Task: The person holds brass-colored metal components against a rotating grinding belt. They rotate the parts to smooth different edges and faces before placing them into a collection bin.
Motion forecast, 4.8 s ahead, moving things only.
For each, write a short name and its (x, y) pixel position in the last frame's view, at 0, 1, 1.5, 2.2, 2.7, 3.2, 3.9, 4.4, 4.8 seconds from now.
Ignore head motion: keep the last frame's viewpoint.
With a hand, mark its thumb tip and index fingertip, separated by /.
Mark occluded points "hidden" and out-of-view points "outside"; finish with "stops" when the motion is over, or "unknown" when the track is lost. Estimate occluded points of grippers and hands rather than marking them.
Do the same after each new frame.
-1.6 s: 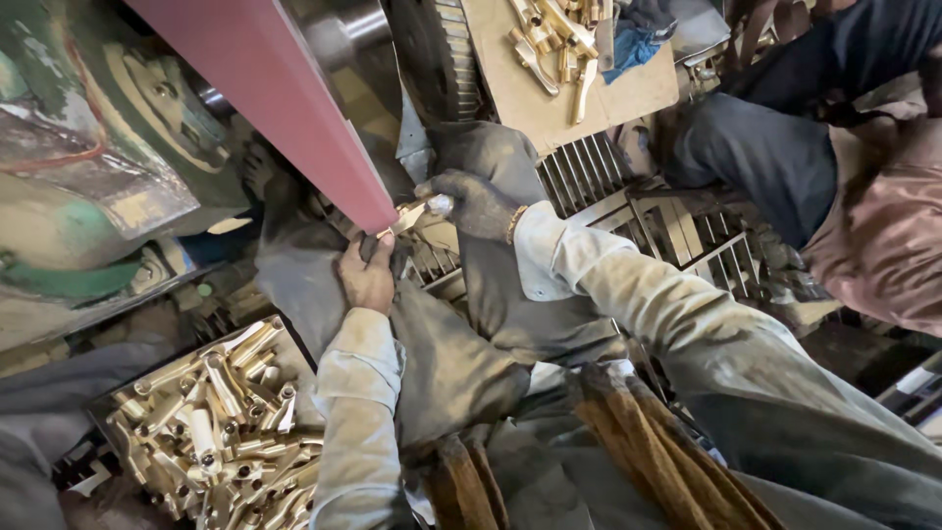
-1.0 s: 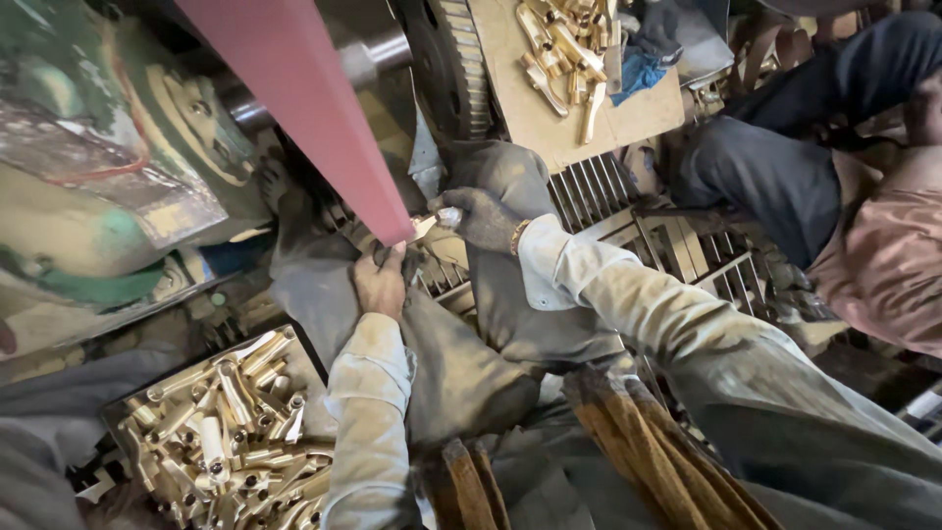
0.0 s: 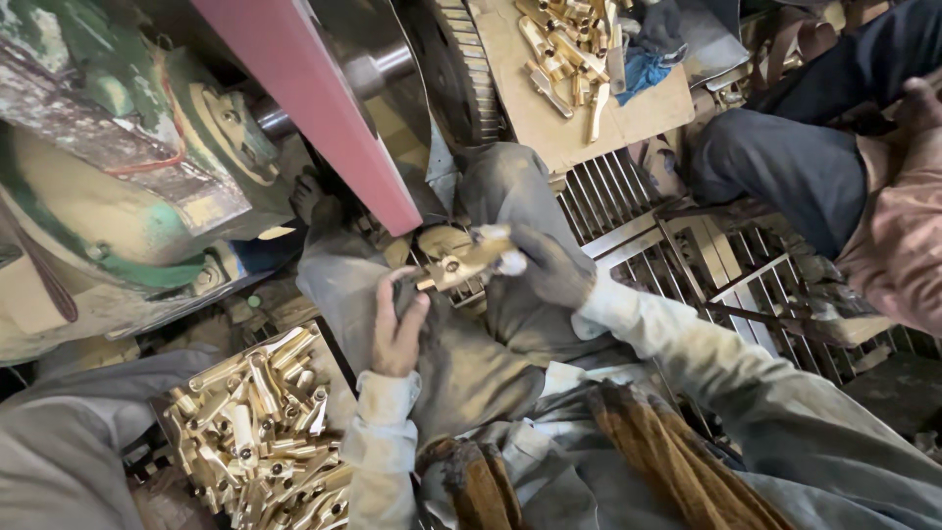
brass handle piece: (464, 262) (434, 216) (434, 220) (459, 288) (411, 239) (416, 230) (420, 228) (441, 288) (456, 324)
small dark cloth pad: (403, 296) (418, 245) (429, 244) (390, 325) (362, 264) (370, 250) (380, 250) (380, 340) (374, 374)
left hand: (422, 296)/(413, 272) (401, 224)/(408, 221) (409, 221)/(418, 219) (409, 309)/(407, 298) (369, 247)/(360, 246) (380, 236)/(371, 228) (391, 233)/(378, 232) (395, 322)/(388, 305) (391, 359)/(387, 335)
right hand: (508, 257)/(487, 238) (460, 200)/(451, 192) (452, 207)/(451, 190) (487, 289)/(482, 255) (440, 223)/(436, 213) (440, 208)/(433, 205) (430, 205)/(422, 204) (481, 259)/(468, 244) (515, 310)/(505, 276)

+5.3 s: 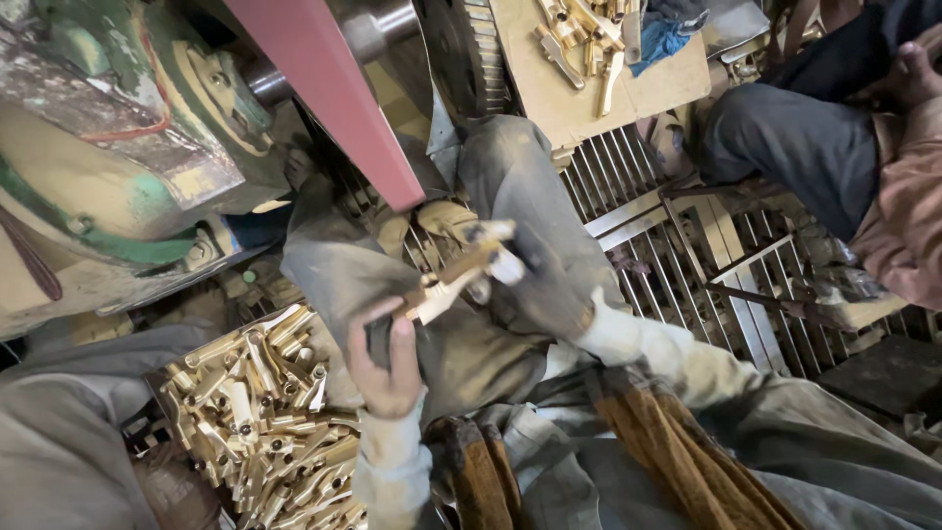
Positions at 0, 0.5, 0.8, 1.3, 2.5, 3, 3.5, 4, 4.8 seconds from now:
brass handle piece: (450, 284) (417, 212) (418, 217) (459, 291) (432, 213) (435, 198) (441, 200) (439, 219) (392, 233)
small dark cloth pad: (381, 340) (373, 239) (387, 237) (383, 336) (378, 246) (374, 220) (396, 220) (423, 252) (337, 268)
left hand: (398, 318)/(391, 301) (384, 222)/(378, 227) (398, 221)/(380, 221) (404, 314)/(404, 302) (398, 235)/(383, 228) (383, 205)/(382, 198) (384, 202)/(397, 202) (406, 224)/(427, 229) (356, 252)/(352, 245)
right hand: (488, 257)/(479, 234) (435, 187)/(423, 186) (423, 189)/(413, 191) (499, 271)/(487, 255) (459, 210)/(442, 194) (448, 196)/(440, 189) (449, 195)/(443, 190) (456, 236)/(459, 212) (415, 227)/(402, 223)

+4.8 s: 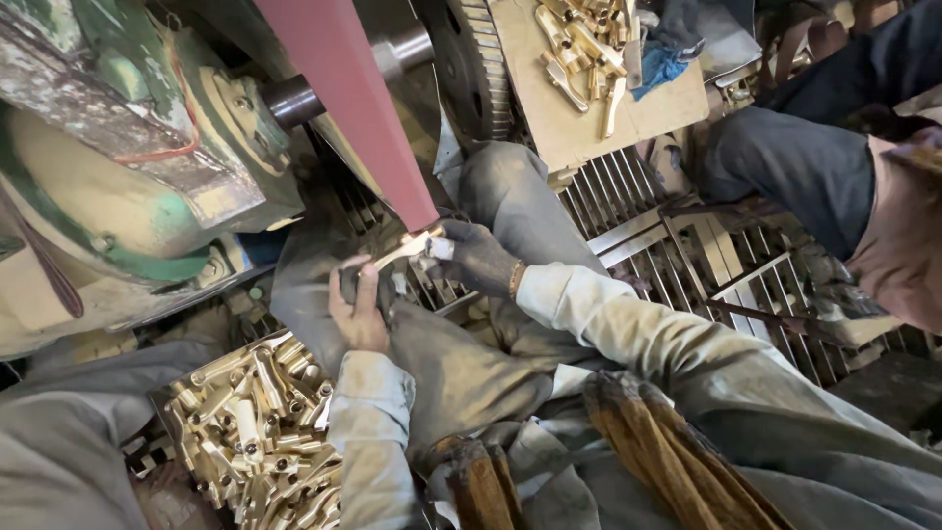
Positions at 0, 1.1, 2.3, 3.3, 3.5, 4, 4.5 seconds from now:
brass handle piece: (405, 249) (418, 230) (646, 17) hidden hidden hidden hidden
small dark cloth pad: (350, 283) (391, 256) (408, 310) (354, 420) (346, 486) hidden hidden
left hand: (369, 268)/(365, 261) (401, 234)/(391, 243) (416, 300)/(403, 288) (380, 429)/(361, 412) (357, 467)/(348, 463) (381, 442)/(357, 464) (386, 442)/(375, 444)
right hand: (427, 244)/(414, 240) (430, 226)/(414, 228) (638, 20)/(632, 15) (598, 225)/(597, 203) (559, 259)/(558, 239) (523, 237)/(529, 223) (521, 237)/(526, 224)

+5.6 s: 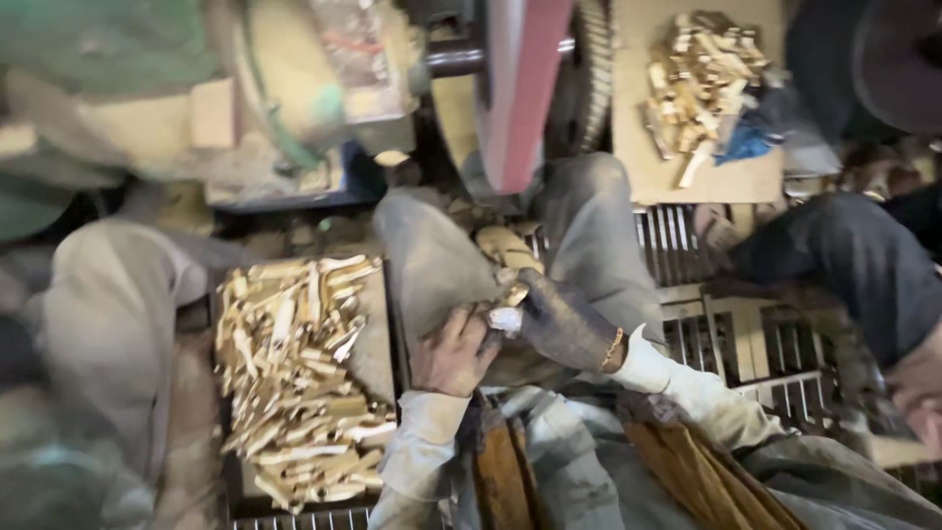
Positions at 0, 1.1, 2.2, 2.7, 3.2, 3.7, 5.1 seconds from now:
brass handle piece: (505, 299) (529, 221) (519, 199) (514, 199) (513, 200) (501, 202) (532, 285)
small dark cloth pad: (484, 327) (478, 227) (484, 207) (479, 204) (469, 210) (466, 207) (470, 266)
left hand: (495, 337)/(484, 305) (499, 232)/(498, 217) (498, 199)/(491, 194) (495, 202)/(484, 199) (486, 210)/(480, 201) (485, 206)/(475, 205) (497, 270)/(501, 248)
right hand: (511, 314)/(510, 285) (560, 227)/(554, 201) (550, 202)/(540, 194) (549, 203)/(540, 189) (543, 204)/(537, 175) (540, 217)/(533, 210) (562, 352)/(559, 333)

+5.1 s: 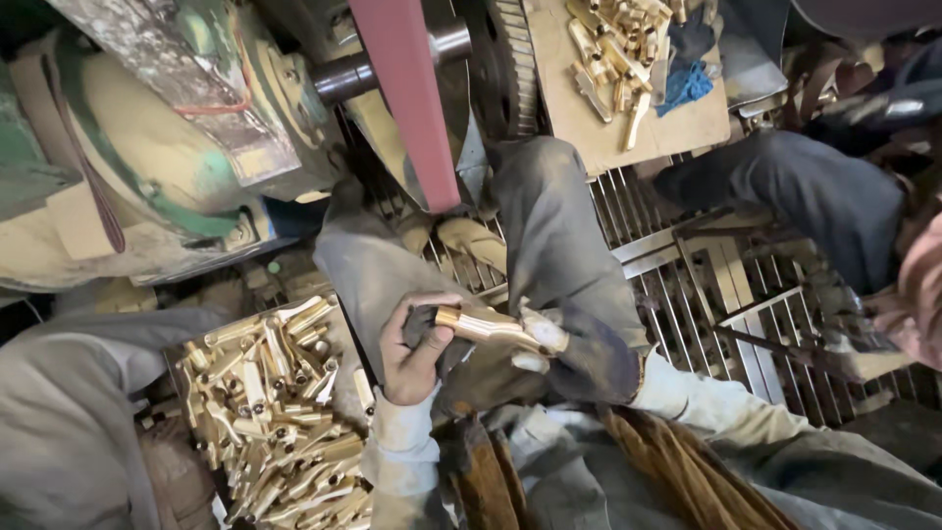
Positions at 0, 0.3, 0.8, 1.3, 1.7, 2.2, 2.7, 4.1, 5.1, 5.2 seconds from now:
brass handle piece: (489, 327) (492, 359) (495, 365) (507, 331) (486, 261) (458, 220) (462, 214) (461, 211) (469, 209) (471, 210)
small dark cloth pad: (421, 327) (418, 361) (419, 372) (432, 347) (437, 291) (425, 240) (424, 236) (424, 237) (452, 236) (455, 236)
left hand: (448, 324)/(448, 298) (458, 369)/(456, 334) (463, 381)/(459, 343) (464, 340)/(456, 318) (455, 282)/(450, 269) (443, 236)/(439, 227) (443, 227)/(436, 217) (437, 225)/(437, 224) (445, 219)/(451, 228) (452, 233)/(459, 235)
right hand: (536, 385)/(528, 367) (541, 401)/(531, 378) (548, 392)/(534, 359) (543, 346)/(534, 302) (522, 265)/(505, 238) (490, 211)/(478, 200) (481, 216)/(476, 202) (487, 192)/(483, 192) (490, 200)/(486, 190) (490, 202)/(488, 190)

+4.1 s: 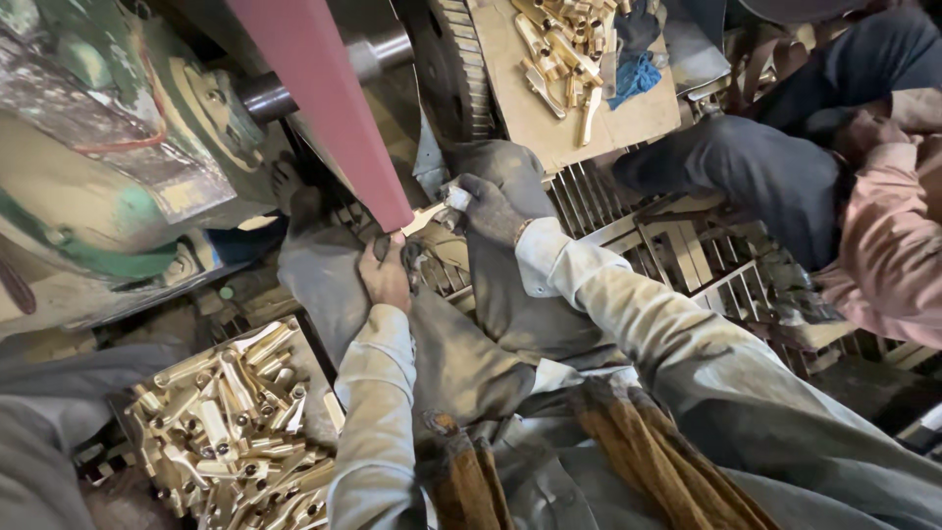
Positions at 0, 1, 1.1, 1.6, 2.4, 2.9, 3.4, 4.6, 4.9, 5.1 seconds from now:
brass handle piece: (422, 218) (430, 215) (432, 216) (455, 300) (404, 228) (405, 230) (403, 232) (452, 325) (435, 294) (413, 254)
small dark cloth pad: (386, 247) (416, 243) (419, 243) (392, 328) (355, 252) (366, 257) (375, 254) (407, 370) (383, 334) (366, 292)
left hand: (399, 234)/(399, 233) (407, 225)/(415, 235) (416, 239)/(424, 241) (407, 314)/(411, 297) (368, 238)/(362, 236) (379, 238)/(360, 240) (390, 236)/(373, 241) (421, 357)/(421, 330) (412, 322)/(398, 298) (389, 278)/(381, 263)
right hand: (449, 196)/(444, 196) (451, 206)/(446, 195) (451, 209)/(448, 195) (489, 325)/(494, 279) (430, 208)/(426, 204) (425, 202)/(415, 206) (416, 204)/(406, 209) (472, 329)/(458, 295) (463, 296)/(447, 265) (448, 253)/(431, 231)

